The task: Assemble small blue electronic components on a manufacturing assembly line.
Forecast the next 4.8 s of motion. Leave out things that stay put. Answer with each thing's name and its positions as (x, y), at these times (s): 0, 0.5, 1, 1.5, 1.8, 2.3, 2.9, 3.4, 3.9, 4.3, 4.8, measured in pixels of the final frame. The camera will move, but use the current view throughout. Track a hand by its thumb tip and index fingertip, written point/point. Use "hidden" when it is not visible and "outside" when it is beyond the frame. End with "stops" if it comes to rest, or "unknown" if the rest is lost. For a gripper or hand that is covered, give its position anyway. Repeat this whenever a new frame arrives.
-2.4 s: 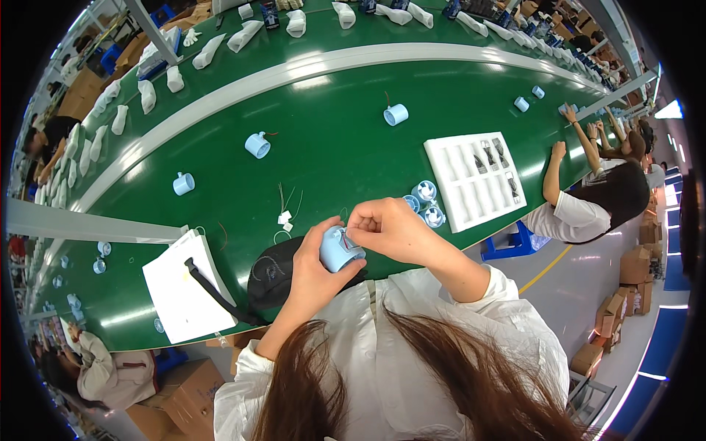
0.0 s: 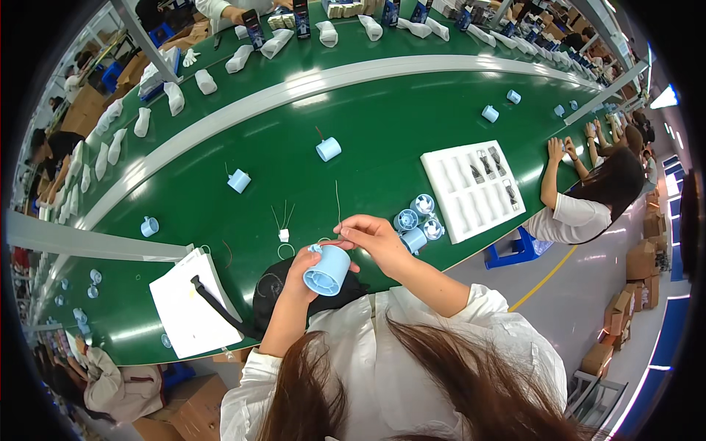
light blue fan housing: (327, 270) (313, 271) (317, 269) (316, 265) (318, 258) (330, 258) (333, 275) (321, 279) (324, 277) (315, 279) (307, 266)
thin wire with white connector: (339, 215) (351, 229) (330, 266) (336, 260) (351, 253) (355, 237) (350, 248) (347, 248) (348, 250) (348, 251) hidden
left hand: (310, 253)/(345, 246) (294, 247)/(326, 234) (296, 243)/(315, 236) (301, 255)/(312, 229) (320, 264)/(305, 225) (328, 261)/(309, 219) (363, 288)/(333, 233) (356, 284)/(333, 240) (357, 278)/(336, 242) (356, 280)/(338, 244) (355, 277)/(332, 239)
right hand: (345, 231)/(337, 230) (356, 234)/(351, 234) (330, 269)/(336, 267) (339, 262)/(336, 255) (345, 249)/(337, 236) (350, 231)/(343, 223) (360, 216)/(352, 214) (358, 242)/(358, 239) (355, 248)/(357, 248) (354, 250)/(355, 250) (343, 254)/(343, 247)

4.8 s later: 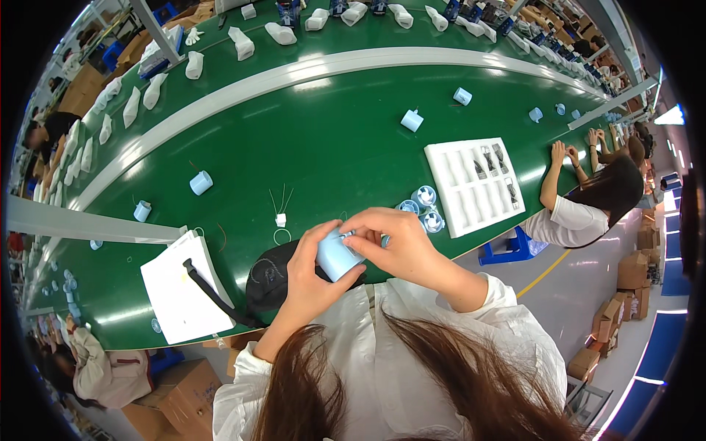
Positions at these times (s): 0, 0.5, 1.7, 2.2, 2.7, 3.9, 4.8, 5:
light blue fan housing: (340, 254) (292, 199) (145, 183) stops
light blue fan housing: (201, 183) (201, 183) (223, 184) (325, 269) (367, 282) (337, 249) (340, 233) (340, 230)
thin wire with white connector: hidden hidden (300, 223) (331, 216) (361, 205) (338, 248) (351, 226) (344, 222)
left hand: (360, 267)/(338, 226) (313, 202)/(297, 189) (226, 202)/(228, 185) (301, 233)/(335, 237) (326, 244)/(350, 241) (304, 224)/(325, 218) (329, 242)/(321, 202) (338, 242)/(308, 192)
right hand: (350, 243)/(350, 235) (310, 217)/(311, 207) (305, 235)/(309, 229) (340, 240)/(333, 227) (363, 212)/(354, 214) (341, 253)/(345, 248) (352, 234)/(349, 218) (347, 232)/(342, 212)

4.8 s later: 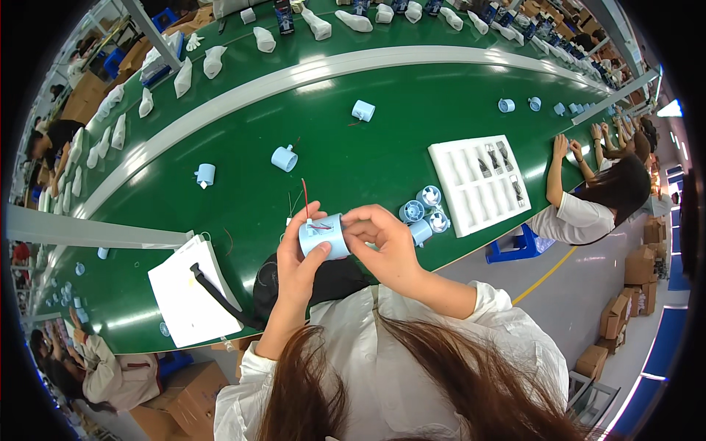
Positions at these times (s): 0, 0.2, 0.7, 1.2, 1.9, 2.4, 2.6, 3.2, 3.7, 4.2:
light blue fan housing: (324, 238) (325, 235) (341, 257) (330, 254) (327, 255) (267, 211) (227, 162) (150, 216) stops
light blue fan housing: (363, 110) (363, 110) (363, 110) (363, 110) (363, 110) (363, 110) (363, 110) (259, 110) (272, 128) (330, 263)
thin wire with white connector: hidden hidden hidden hidden hidden hidden (295, 207) (298, 217) (351, 177) (368, 201)
left hand: (325, 245)/(316, 207) (334, 245)/(303, 198) (325, 243)/(335, 224) (353, 263)/(331, 223) (352, 264)/(331, 224) (311, 219)/(295, 209) (265, 184)/(235, 180) (278, 126)/(263, 145) (279, 157)/(295, 158) (303, 225)/(345, 224)
right hand: (347, 237)/(343, 221) (342, 235)/(336, 216) (362, 203)/(353, 197) (349, 237)/(350, 234) (340, 244)/(338, 236) (320, 229)/(320, 224) (300, 239)/(308, 231) (307, 237)/(313, 229) (344, 207)/(344, 200) (356, 219)/(345, 213)

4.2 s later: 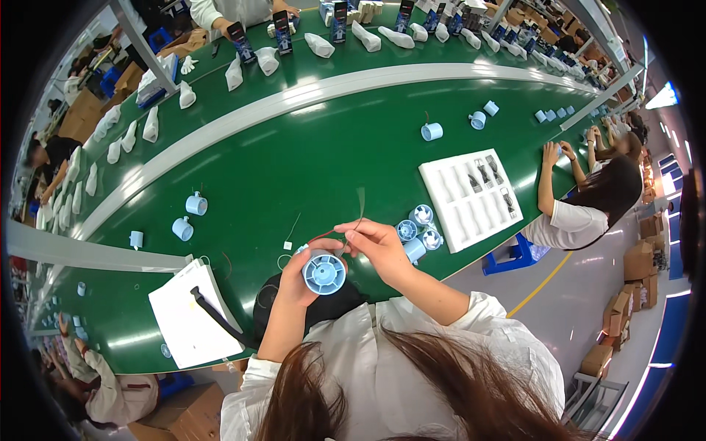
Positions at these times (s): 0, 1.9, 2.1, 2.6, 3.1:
light blue fan housing: (323, 272) (318, 269) (321, 267) (320, 257) (331, 258)
thin wire with white connector: (359, 220) (329, 264) (331, 263) (342, 249) (345, 238)
left hand: (300, 245)/(339, 242) (301, 251)/(320, 242) (304, 253)/(322, 241) (323, 269)/(318, 237) (336, 267)/(319, 234)
right hand: (348, 237)/(338, 232) (334, 271)/(335, 267) (336, 268)/(334, 264) (345, 252)/(336, 236) (350, 240)/(342, 233)

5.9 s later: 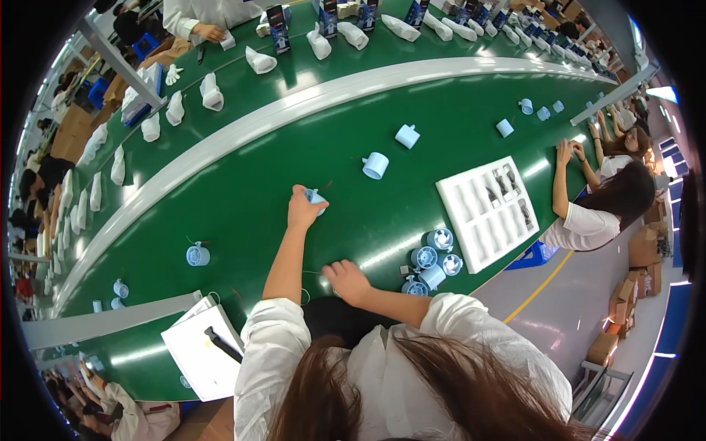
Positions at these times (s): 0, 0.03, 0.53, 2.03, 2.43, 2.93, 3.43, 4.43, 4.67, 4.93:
light blue fan housing: (314, 201) (317, 202) (311, 325) (359, 395) (358, 395) (364, 400) (374, 385) stops
thin wire with white connector: (316, 273) (332, 281) (367, 315) outside outside (399, 436) (408, 436) (391, 428) (389, 422) hidden
left hand: (322, 197)/(301, 193) (325, 199)/(305, 194) (288, 284)/(313, 276) (324, 319)/(338, 314) (320, 321)/(336, 315) (349, 350)/(339, 307) (360, 340)/(337, 300) (382, 349)/(353, 310) (381, 347)/(354, 310) (379, 344)/(355, 309)
right hand: (334, 281)/(326, 271) (338, 280)/(330, 270) (362, 296)/(359, 276) (358, 355)/(362, 351) (358, 352)/(361, 349) (374, 334)/(369, 323) (383, 318)/(377, 312) (378, 332)/(379, 329) (378, 328)/(378, 324) (370, 330)/(366, 321)

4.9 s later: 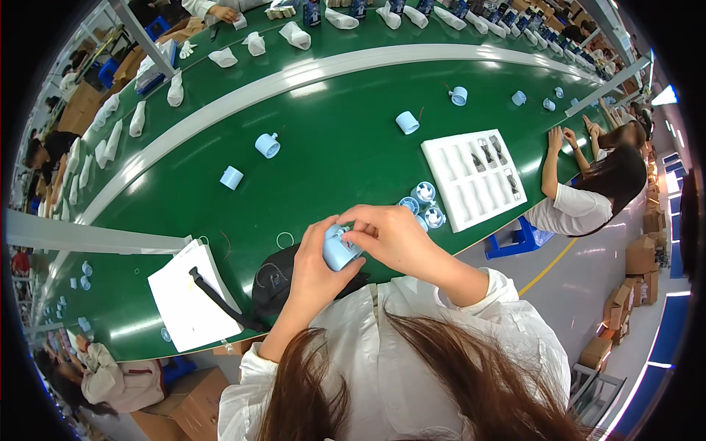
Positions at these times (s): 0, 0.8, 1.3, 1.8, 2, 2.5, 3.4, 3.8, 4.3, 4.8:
light blue fan housing: (341, 248) (288, 165) (254, 140) stops
bundle of thin black wires: (478, 161) (478, 161) (482, 152) (484, 141) (497, 150) (441, 180) (448, 242) (441, 255) (401, 212) (397, 227)
left hand: (359, 260)/(337, 218) (298, 169)/(280, 166) (341, 209)/(326, 189) (339, 211)/(324, 191) (340, 212)/(325, 190) (427, 201)/(423, 182) (414, 262)/(413, 257) (406, 273)/(404, 275) (382, 246)/(386, 245) (371, 237)/(368, 230)
right hand: (350, 235)/(346, 227) (384, 215)/(382, 204) (482, 159)/(479, 155) (476, 153)/(477, 155) (488, 148)/(487, 153) (421, 173)/(419, 189) (410, 179)/(426, 215) (386, 181)/(415, 199) (385, 224)/(369, 234) (406, 179)/(404, 218)

